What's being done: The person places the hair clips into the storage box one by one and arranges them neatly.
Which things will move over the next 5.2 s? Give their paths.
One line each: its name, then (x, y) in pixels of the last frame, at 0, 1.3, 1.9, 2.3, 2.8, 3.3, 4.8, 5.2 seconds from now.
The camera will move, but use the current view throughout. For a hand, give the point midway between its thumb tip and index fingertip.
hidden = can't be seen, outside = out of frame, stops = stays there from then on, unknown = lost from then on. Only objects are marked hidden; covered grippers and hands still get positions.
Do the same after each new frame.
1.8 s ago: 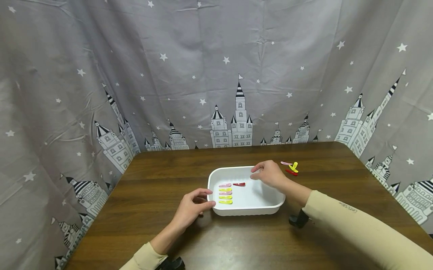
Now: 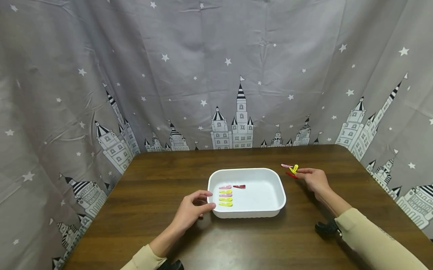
right hand: (288, 172) (287, 177) (287, 179) (286, 179) (283, 177) (281, 177) (283, 180) (284, 180)

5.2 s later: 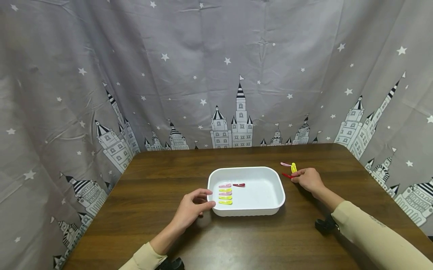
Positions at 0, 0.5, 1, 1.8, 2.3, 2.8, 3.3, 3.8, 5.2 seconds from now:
red hair clip: (287, 175) (287, 176) (287, 166) (269, 166) (257, 170) (248, 175) (241, 182) (239, 186) (238, 189)
right hand: (283, 179) (283, 178) (282, 169) (265, 168) (255, 171) (247, 176) (239, 182) (237, 186) (235, 190)

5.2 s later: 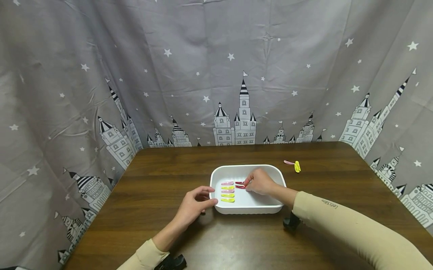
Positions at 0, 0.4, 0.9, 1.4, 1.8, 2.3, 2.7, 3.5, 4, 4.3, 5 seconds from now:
right hand: (238, 188) (238, 187) (242, 176) (257, 164) (267, 159) (277, 156) (284, 157) (286, 158) (286, 159) (287, 160) (294, 165)

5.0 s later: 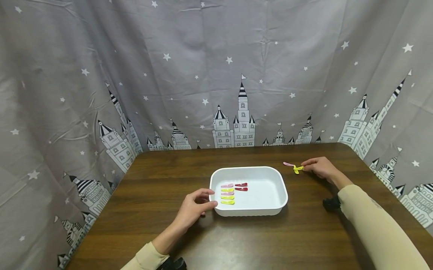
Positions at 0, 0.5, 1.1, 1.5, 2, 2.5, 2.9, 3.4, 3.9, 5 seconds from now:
yellow hair clip: (298, 169) (299, 169) (300, 169) (300, 167) (296, 161) (290, 157) (283, 158) (273, 162) (266, 168) (248, 180)
right hand: (293, 167) (294, 169) (295, 169) (296, 168) (292, 162) (285, 158) (279, 159) (270, 164) (263, 169) (245, 180)

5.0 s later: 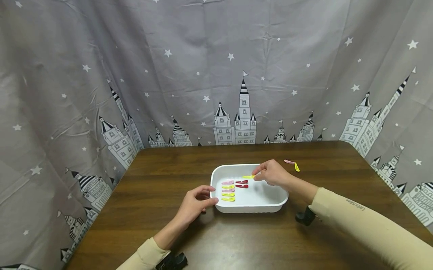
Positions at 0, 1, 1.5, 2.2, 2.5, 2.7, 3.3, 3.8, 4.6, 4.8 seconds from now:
yellow hair clip: (248, 177) (242, 187) (241, 189) stops
right hand: (245, 178) (239, 187) (238, 189) (239, 191) (239, 192) (239, 192) (239, 179) (253, 165) (276, 155) (281, 156)

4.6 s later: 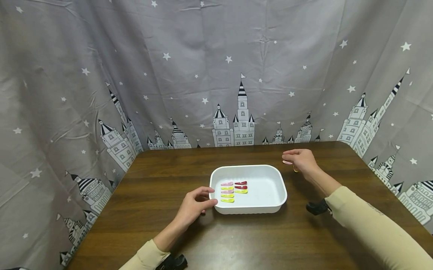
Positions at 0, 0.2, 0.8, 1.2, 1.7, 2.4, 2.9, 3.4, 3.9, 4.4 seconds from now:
right hand: (275, 155) (279, 157) (286, 162) (288, 166) (288, 168) stops

